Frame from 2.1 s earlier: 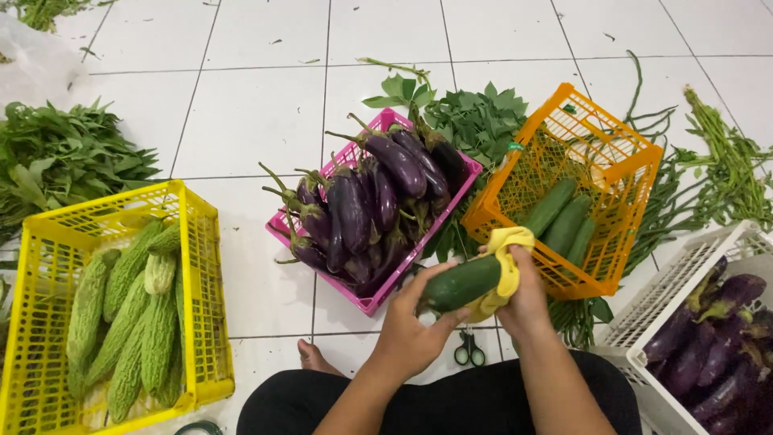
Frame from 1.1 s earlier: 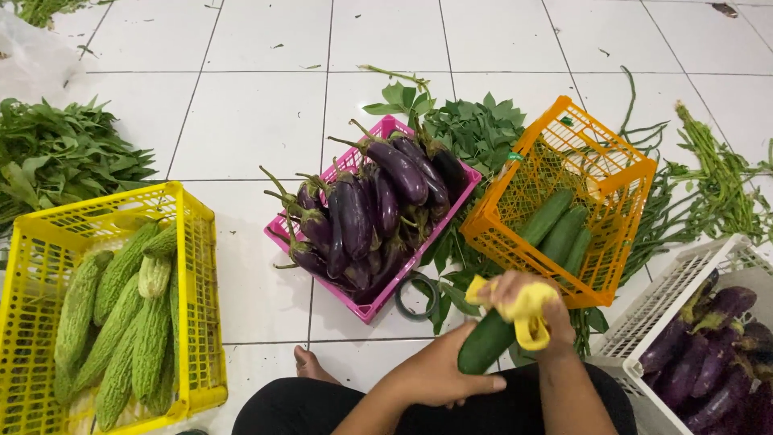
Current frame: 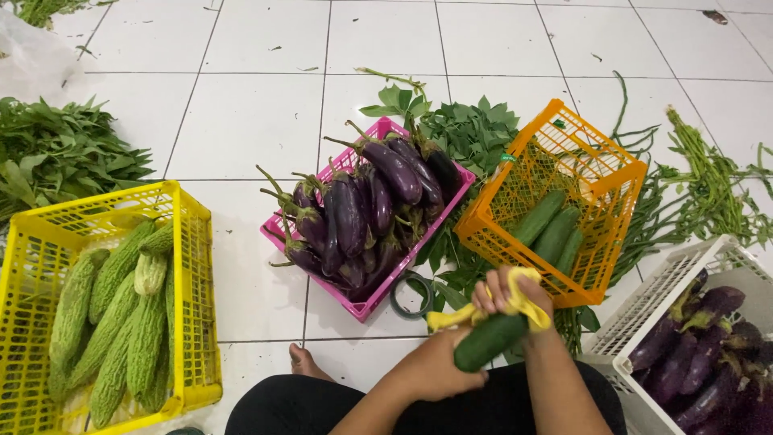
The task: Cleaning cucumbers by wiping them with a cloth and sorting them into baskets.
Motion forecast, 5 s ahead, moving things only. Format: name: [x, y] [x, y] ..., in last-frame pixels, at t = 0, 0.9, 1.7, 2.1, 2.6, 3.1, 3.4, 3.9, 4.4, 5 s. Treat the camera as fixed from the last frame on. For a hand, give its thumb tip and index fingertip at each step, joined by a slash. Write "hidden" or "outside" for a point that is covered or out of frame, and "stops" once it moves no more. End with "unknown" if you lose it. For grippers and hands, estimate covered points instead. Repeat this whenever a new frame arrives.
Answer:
dark green cucumber: [492, 338] [500, 350] [459, 311] [478, 366] [457, 329] [460, 325] [470, 332] [456, 326] stops
yellow cloth: [517, 300] [525, 310] [488, 289] [517, 352] [471, 316] [476, 312] [497, 317] [466, 315] [464, 309] [468, 308]
left hand: [477, 381]/[478, 358] [480, 388]/[476, 373] [444, 343]/[435, 324] [477, 414]/[466, 391] [456, 360]/[443, 339] [454, 350]/[437, 327] [474, 371]/[463, 347] [449, 357]/[438, 337] [463, 355]/[439, 338] [457, 358]/[441, 329]
right hand: [520, 281]/[512, 296] [530, 301]/[519, 317] [505, 282]/[494, 245] [540, 344]/[520, 339] [454, 292]/[454, 291] [455, 291]/[459, 297] [509, 306]/[492, 285] [447, 294]/[454, 303] [450, 282]/[451, 287] [464, 273]/[464, 276]

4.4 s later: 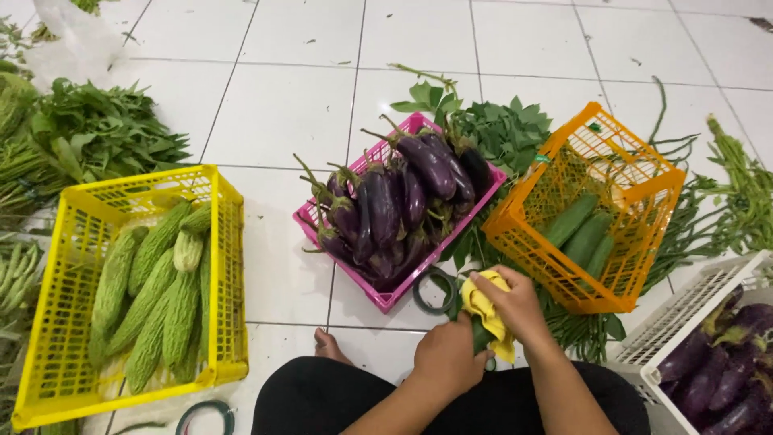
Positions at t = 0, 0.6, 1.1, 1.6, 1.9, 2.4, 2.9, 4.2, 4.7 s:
dark green cucumber: [479, 326] [482, 325] [505, 322] [509, 335] [479, 327] [476, 324] [488, 313] [473, 323] [487, 289]
yellow cloth: [488, 308] [492, 307] [522, 307] [533, 319] [492, 314] [484, 308] [500, 269] [483, 298] [497, 291]
left hand: [484, 353]/[460, 335] [479, 355]/[463, 326] [497, 355]/[495, 329] [505, 368]/[504, 344] [475, 358]/[465, 327] [470, 356]/[457, 328] [496, 341]/[480, 280] [483, 327]/[464, 271] [500, 324]/[489, 272]
right hand: [475, 280]/[476, 285] [490, 272]/[490, 276] [526, 269]/[522, 272] [550, 285]/[545, 297] [484, 278]/[478, 279] [476, 274]/[470, 279] [520, 284]/[532, 241] [493, 304]/[498, 252] [486, 303]/[482, 283]

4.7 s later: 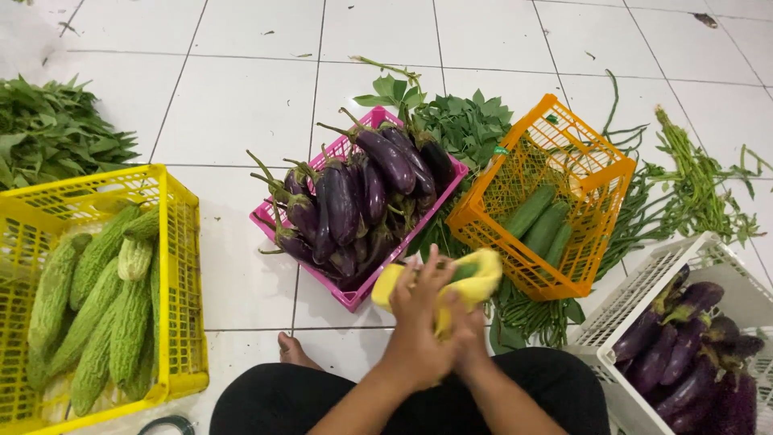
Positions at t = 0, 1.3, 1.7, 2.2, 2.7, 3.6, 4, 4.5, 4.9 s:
dark green cucumber: [454, 283] [469, 302] [459, 304] [441, 284] [447, 294] [458, 310] [491, 321] [473, 310] [493, 337]
yellow cloth: [465, 284] [499, 267] [508, 270] [466, 290] [442, 258] [464, 268] [504, 260] [484, 256] [512, 288]
left hand: [466, 317]/[454, 266] [460, 341]/[455, 325] [474, 328]/[452, 290] [442, 304]/[429, 254] [454, 310]/[437, 265] [479, 336]/[468, 304] [501, 349]/[490, 335] [481, 336]/[476, 315] [489, 373]/[487, 360]
right hand: [455, 297]/[451, 277] [520, 270]/[510, 249] [513, 260]/[506, 254] [458, 309]/[463, 272] [459, 276]/[454, 251] [485, 270]/[480, 266] [514, 259]/[515, 249] [489, 261]/[498, 244] [529, 295]/[524, 309]

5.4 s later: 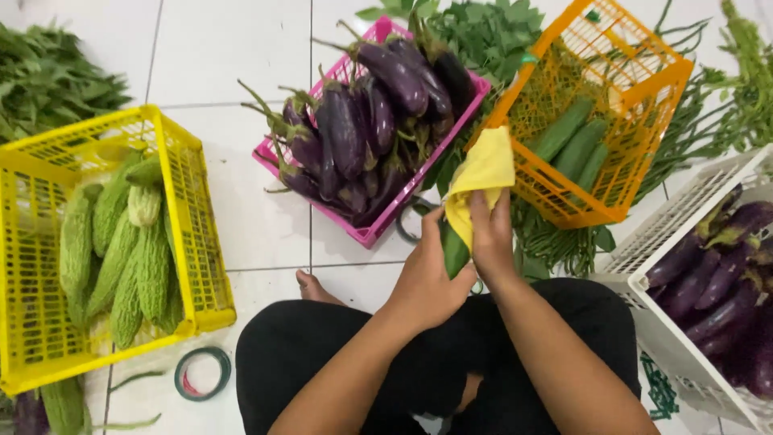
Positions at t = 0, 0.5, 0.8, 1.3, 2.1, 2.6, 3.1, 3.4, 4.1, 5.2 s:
dark green cucumber: [457, 239] [475, 225] [424, 231] [423, 207] [450, 222] [477, 240] [481, 266] [466, 253] [444, 211] [456, 296]
yellow cloth: [481, 175] [504, 163] [456, 194] [449, 240] [484, 202] [531, 184] [525, 236] [503, 213] [460, 241] [521, 250]
left hand: [467, 266]/[447, 209] [483, 274]/[481, 212] [447, 233]/[424, 206] [429, 217]/[413, 206] [481, 262]/[443, 199] [458, 267]/[466, 217] [489, 295]/[483, 250] [464, 279]/[454, 236] [437, 231]/[428, 179] [466, 321]/[460, 318]
right hand: [474, 192]/[496, 171] [510, 191]/[522, 160] [450, 228]/[450, 201] [432, 246]/[431, 237] [504, 202]/[473, 210] [538, 204]/[516, 197] [545, 223]/[534, 209] [530, 210]/[514, 196] [492, 227]/[462, 212] [536, 239]/[520, 217]

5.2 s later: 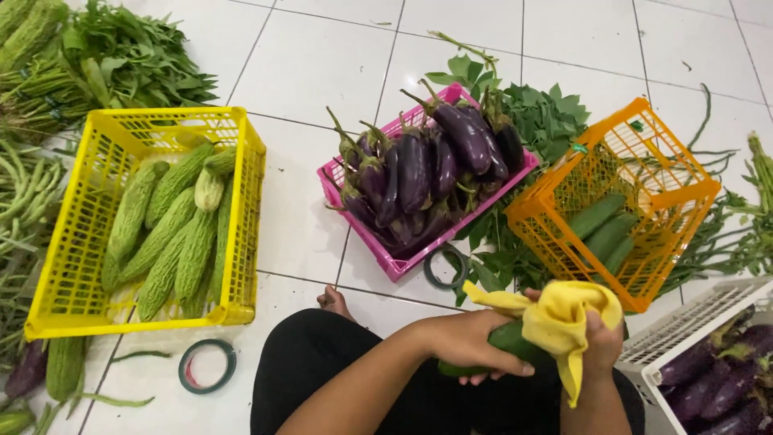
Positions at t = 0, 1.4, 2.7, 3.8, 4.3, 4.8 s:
dark green cucumber: [501, 347] [482, 265] [619, 184] [572, 229] stops
yellow cloth: [564, 319] [514, 267] [759, 299] [685, 260] [598, 383] outside
left hand: [520, 373]/[508, 368] [495, 280]/[485, 246] [621, 208]/[614, 176] [499, 347]/[503, 325] [576, 412]/[577, 409] outside
right hand: [582, 312]/[568, 288] [510, 278]/[496, 281] outside [687, 260]/[678, 250] [663, 426]/[634, 374] outside

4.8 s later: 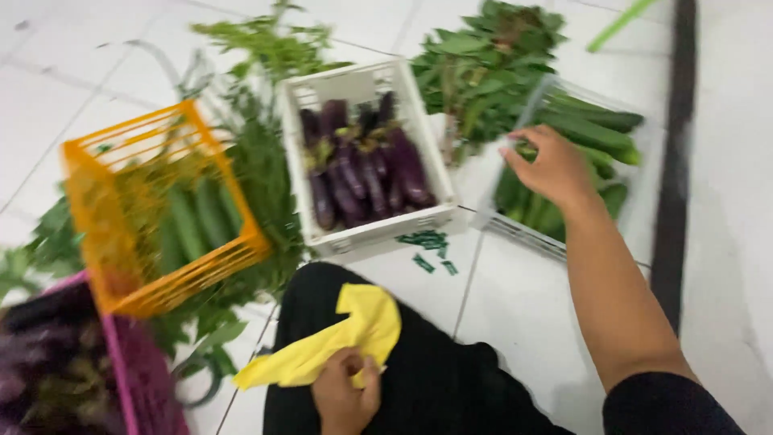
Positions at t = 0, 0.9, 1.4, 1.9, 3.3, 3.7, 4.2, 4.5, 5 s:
yellow cloth: [338, 340] [330, 342] [368, 329] [327, 401] [187, 340] [161, 342] [167, 371] [173, 372] [202, 350]
lighter green cucumber: [556, 211] [574, 183] [471, 203] [164, 427] [194, 415] [171, 433] [181, 429] [190, 427] [209, 415]
left hand: [369, 362]/[356, 354] [344, 368]/[338, 362] [374, 383]/[336, 343] outside outside outside outside outside outside
right hand: [506, 154]/[512, 143] [566, 170]/[588, 162] [473, 212]/[469, 173] [279, 401]/[232, 364] [182, 324]/[172, 309] [192, 262]/[143, 297] [173, 311]/[150, 327] [174, 309]/[153, 332] [187, 304]/[176, 318]

